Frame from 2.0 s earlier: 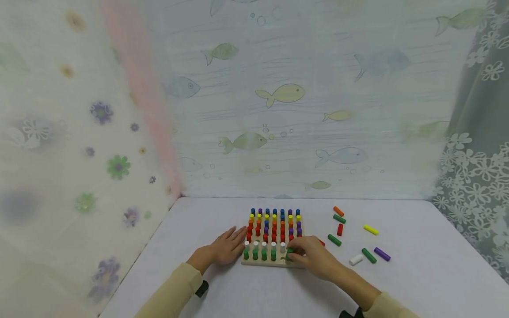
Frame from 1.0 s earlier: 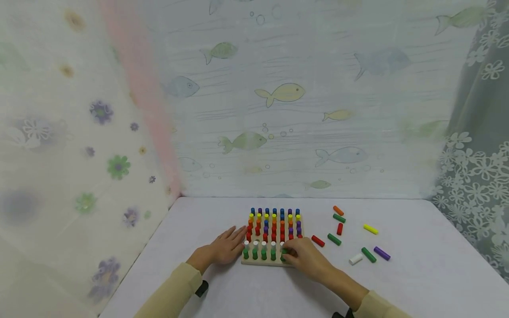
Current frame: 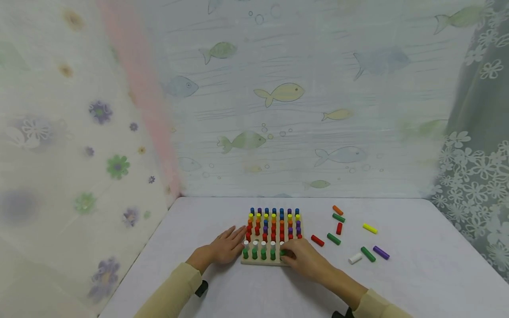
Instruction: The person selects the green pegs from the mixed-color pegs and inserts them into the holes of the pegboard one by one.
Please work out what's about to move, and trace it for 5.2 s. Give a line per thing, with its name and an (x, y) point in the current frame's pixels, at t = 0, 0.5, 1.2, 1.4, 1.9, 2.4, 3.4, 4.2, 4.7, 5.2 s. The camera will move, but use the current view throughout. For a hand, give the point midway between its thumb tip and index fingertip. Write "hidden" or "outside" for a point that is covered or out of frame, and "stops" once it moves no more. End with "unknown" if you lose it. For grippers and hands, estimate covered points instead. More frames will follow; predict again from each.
green peg: (368, 254) (368, 254) (368, 254) (368, 254) (368, 254) (368, 254) (372, 253) (363, 241) (350, 241) (336, 241)
right hand: (276, 257) (287, 255) (333, 251) (346, 249) (370, 249) (370, 254) (368, 256) (355, 246) (342, 246) (329, 245)

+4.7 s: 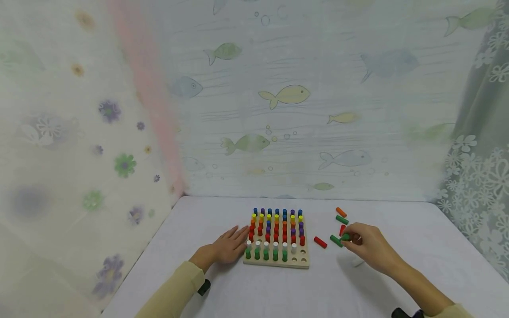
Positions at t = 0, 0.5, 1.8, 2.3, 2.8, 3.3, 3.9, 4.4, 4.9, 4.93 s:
green peg: (348, 238) (334, 237) (304, 249) (298, 251) (296, 252) (295, 254) stops
right hand: (339, 242) (326, 240) (297, 252) (292, 256) (290, 256) (289, 258) (288, 257) (296, 257) (322, 246) (323, 245)

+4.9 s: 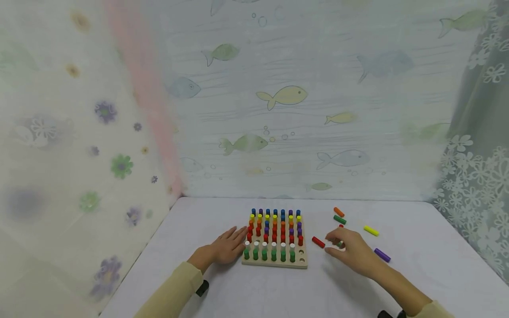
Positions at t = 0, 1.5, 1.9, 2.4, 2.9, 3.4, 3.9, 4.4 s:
green peg: (336, 242) (336, 242) (336, 242) (334, 239) (336, 238) (335, 237) (332, 238) (324, 240)
right hand: (322, 245) (332, 243) (331, 242) (331, 243) (334, 242) (333, 241) (329, 240) (318, 242)

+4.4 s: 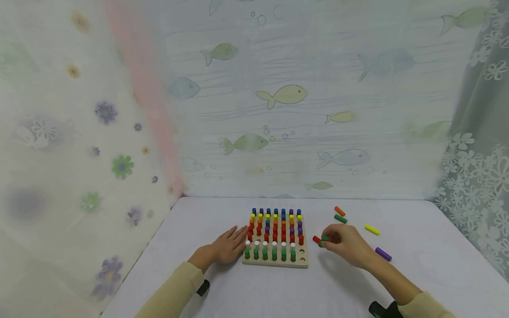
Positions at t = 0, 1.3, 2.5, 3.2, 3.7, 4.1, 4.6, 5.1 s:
green peg: (324, 239) (307, 251) (303, 255) stops
right hand: (319, 242) (302, 253) (298, 259) (311, 250) (332, 233) (340, 223) (343, 217) (342, 219)

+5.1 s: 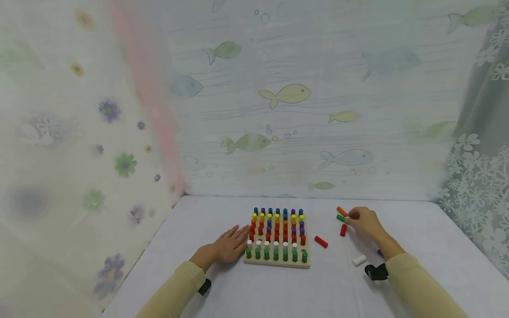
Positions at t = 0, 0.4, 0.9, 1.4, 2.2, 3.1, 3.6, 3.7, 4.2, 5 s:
green peg: (342, 219) (342, 219) (342, 218) (343, 218) (347, 215) (344, 223) (336, 230) (334, 232) (320, 238) (306, 247)
right hand: (344, 219) (344, 219) (344, 220) (344, 221) (347, 217) (342, 223) (333, 231) (331, 232) (318, 236) (304, 243)

